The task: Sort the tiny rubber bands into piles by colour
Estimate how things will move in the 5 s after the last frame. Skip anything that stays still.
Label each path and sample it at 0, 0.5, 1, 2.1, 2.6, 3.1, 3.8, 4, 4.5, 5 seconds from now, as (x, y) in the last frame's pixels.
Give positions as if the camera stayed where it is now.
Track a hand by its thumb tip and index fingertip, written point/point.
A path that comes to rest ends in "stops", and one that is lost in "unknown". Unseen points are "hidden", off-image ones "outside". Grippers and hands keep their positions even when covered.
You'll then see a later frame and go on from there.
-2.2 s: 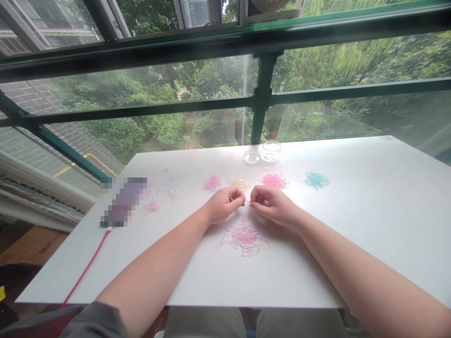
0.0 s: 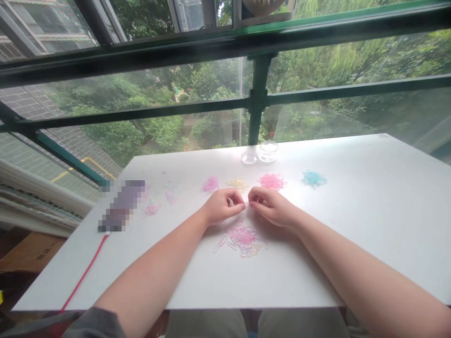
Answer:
left hand: (245, 207)/(241, 207) (246, 208)/(242, 209) (246, 209)/(241, 210) (248, 205)/(246, 202) (240, 201)/(237, 200) (211, 199)/(213, 198) (205, 186)/(206, 188) (205, 186)/(206, 186) (219, 197)/(221, 198) (232, 243)/(232, 225)
right hand: (254, 206)/(253, 208) (257, 199)/(258, 201) (251, 208)/(251, 209) (253, 203)/(262, 207) (258, 211)/(267, 214) (259, 207)/(267, 210) (257, 205)/(266, 208) (258, 205)/(268, 209) (266, 201)/(276, 205) (257, 243)/(253, 226)

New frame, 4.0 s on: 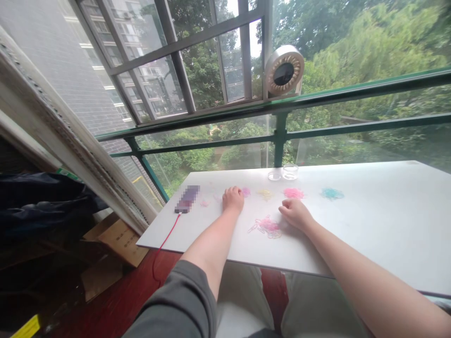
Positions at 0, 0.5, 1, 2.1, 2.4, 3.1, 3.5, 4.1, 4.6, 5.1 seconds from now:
left hand: (240, 193)/(241, 194) (251, 200)/(252, 202) (261, 231)/(261, 220) (270, 227)/(272, 216) (278, 237)/(282, 222) (272, 225)/(277, 225) (271, 225)/(276, 224) (278, 230)/(279, 228) (271, 219)/(274, 220) (264, 211)/(266, 213)
right hand: (282, 209)/(290, 211) (288, 205)/(297, 209) (281, 233)/(278, 223) (289, 220)/(281, 218) (289, 235)/(283, 230) (284, 231)/(281, 232) (284, 229)/(282, 230) (284, 225)/(284, 228) (285, 222)/(286, 226) (278, 225)/(277, 227)

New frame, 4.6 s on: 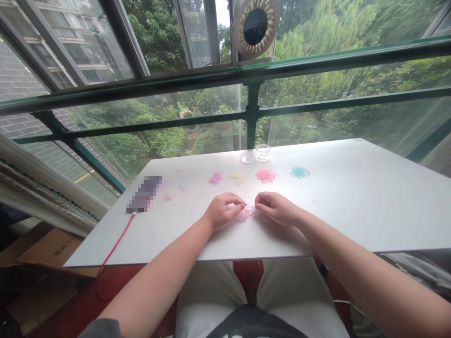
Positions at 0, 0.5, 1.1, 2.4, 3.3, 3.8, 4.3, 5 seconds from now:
left hand: (244, 206)/(247, 207) (236, 199)/(238, 200) (243, 188)/(245, 191) (242, 190)/(241, 192) (241, 194)/(240, 196) (240, 192)/(237, 193) stops
right hand: (258, 208)/(259, 211) (251, 212)/(250, 214) (244, 187)/(244, 189) (246, 188)/(248, 191) (248, 196)/(247, 195) (249, 189)/(250, 190) stops

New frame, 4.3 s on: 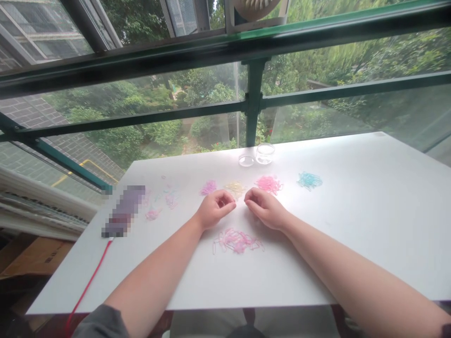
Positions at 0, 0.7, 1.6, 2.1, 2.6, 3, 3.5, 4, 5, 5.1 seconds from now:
thin pink rubber band: (240, 203) (241, 201) (240, 205) (240, 205) (242, 205) (246, 199) (248, 201) (249, 199) (241, 204) (240, 206)
left hand: (237, 206)/(233, 207) (238, 205)/(232, 206) (239, 207)/(236, 208) (238, 206)/(235, 206) (239, 206)/(237, 208) (238, 207)/(235, 210) (240, 212)/(237, 214) (239, 213)/(236, 216) (237, 205)/(236, 206) (236, 205)/(235, 206)
right hand: (248, 204)/(248, 206) (249, 200)/(249, 204) (246, 208)/(242, 207) (246, 209)/(245, 210) (248, 206)/(247, 209) (258, 196)/(258, 199) (259, 193)/(259, 195) (261, 191)/(261, 192) (250, 205)/(251, 207) (249, 209)/(248, 212)

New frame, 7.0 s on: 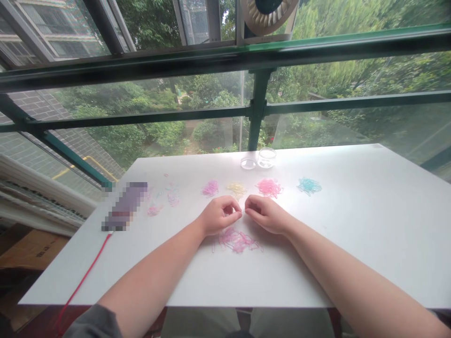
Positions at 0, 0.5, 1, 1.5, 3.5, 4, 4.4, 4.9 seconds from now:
left hand: (240, 215)/(239, 216) (237, 208)/(237, 208) (227, 193)/(227, 192) (232, 194)/(233, 194) (240, 203)/(248, 194) (241, 203)/(246, 184) (242, 206)/(243, 180) (239, 201)/(246, 185)
right hand: (251, 213)/(249, 215) (250, 211)/(250, 213) (247, 218)/(252, 221) (248, 217)/(252, 224) (245, 219)/(252, 224) (248, 224)/(251, 230) unknown

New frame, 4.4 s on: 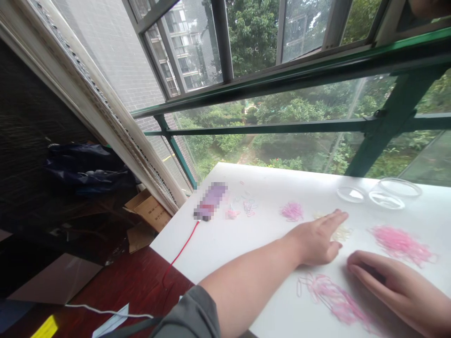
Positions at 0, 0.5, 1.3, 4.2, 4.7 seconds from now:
left hand: (342, 247)/(349, 213) (338, 239)/(354, 222) (292, 207)/(305, 199) (205, 211)/(210, 191) (204, 210)/(209, 191)

